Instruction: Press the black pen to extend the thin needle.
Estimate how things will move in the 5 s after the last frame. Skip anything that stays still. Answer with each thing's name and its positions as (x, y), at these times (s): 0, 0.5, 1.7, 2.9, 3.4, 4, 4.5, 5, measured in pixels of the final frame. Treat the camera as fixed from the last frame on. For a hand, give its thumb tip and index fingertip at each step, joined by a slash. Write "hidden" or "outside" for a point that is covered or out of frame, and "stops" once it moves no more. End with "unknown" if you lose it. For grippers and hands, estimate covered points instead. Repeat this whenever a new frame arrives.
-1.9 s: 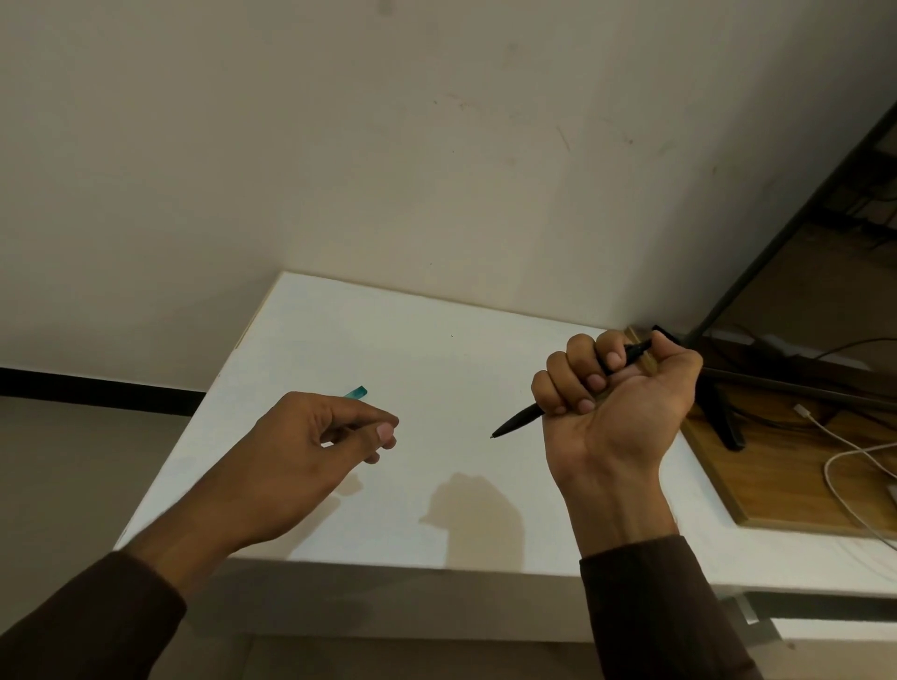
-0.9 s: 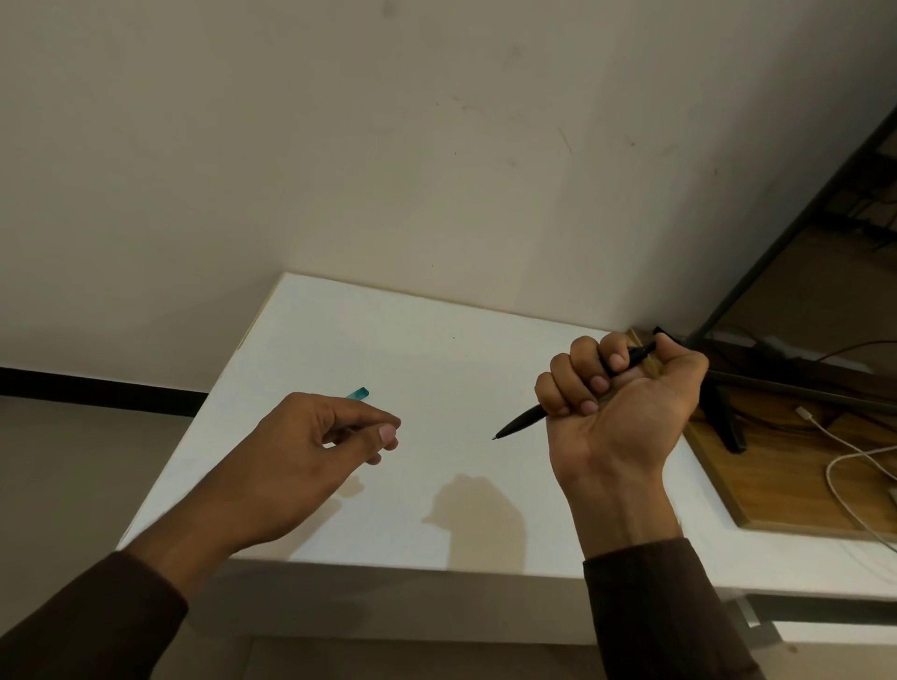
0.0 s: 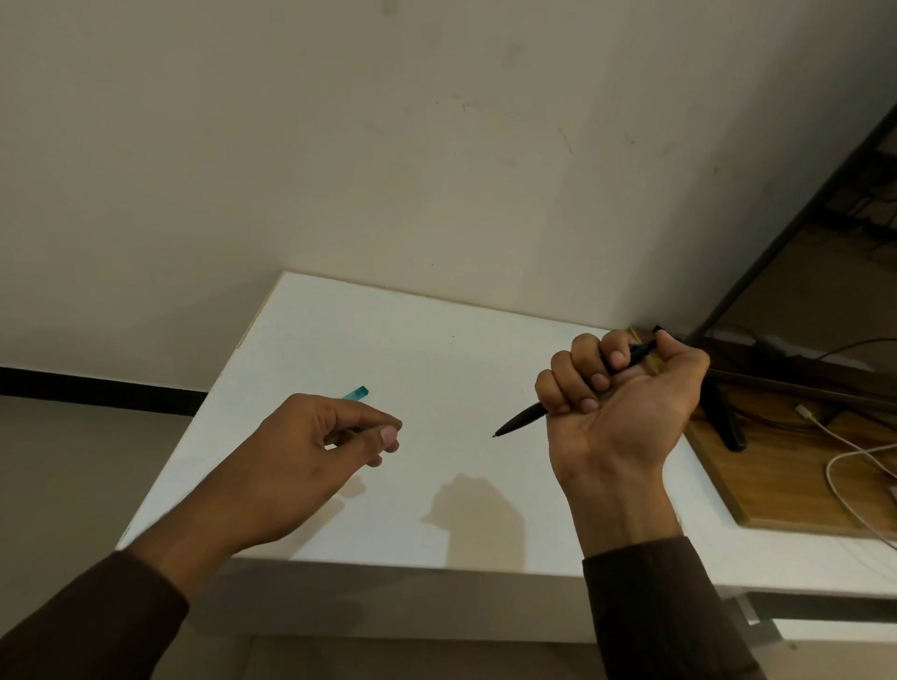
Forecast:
left hand: (395, 428)/(406, 435) (396, 428)/(408, 435) (393, 424)/(404, 431) (401, 437)/(412, 438) (428, 487)/(451, 463) (434, 498)/(456, 460) (442, 502)/(464, 463) (440, 506)/(464, 462)

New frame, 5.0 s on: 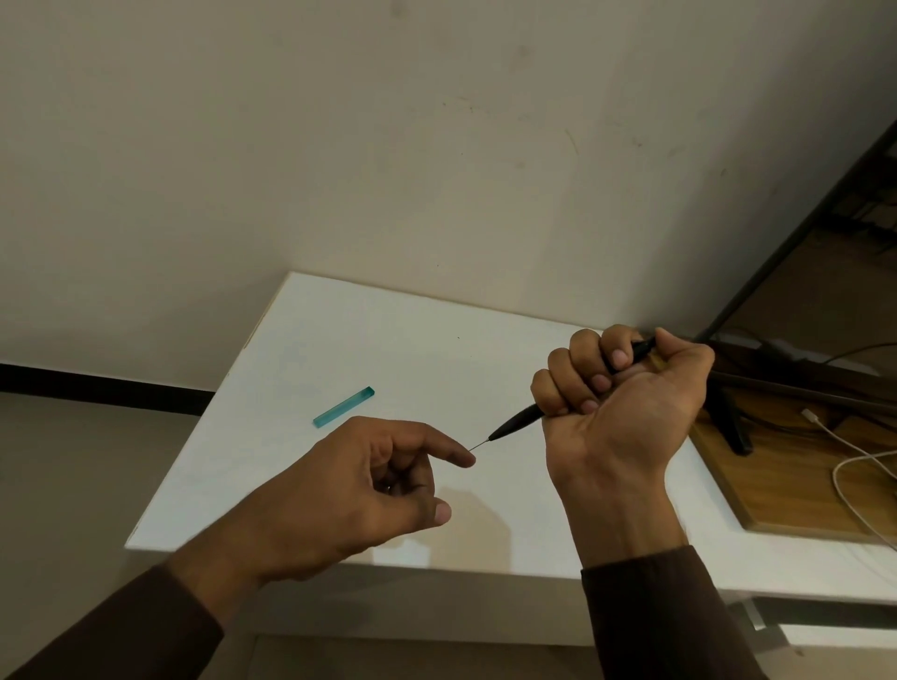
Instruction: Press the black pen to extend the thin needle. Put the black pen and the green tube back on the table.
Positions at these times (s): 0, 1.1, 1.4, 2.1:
black mechanical pen: (572, 390) (500, 426) (486, 449) (442, 444)
small teal-green tube: (343, 407) (343, 407) (340, 400) (396, 423)
left hand: (448, 506)/(473, 462) (330, 402)/(328, 398) (343, 411)/(320, 407) (410, 438)/(389, 451)
right hand: (645, 333)/(617, 370) (508, 364)/(492, 371) (485, 390)/(484, 403) (445, 389)/(447, 422)

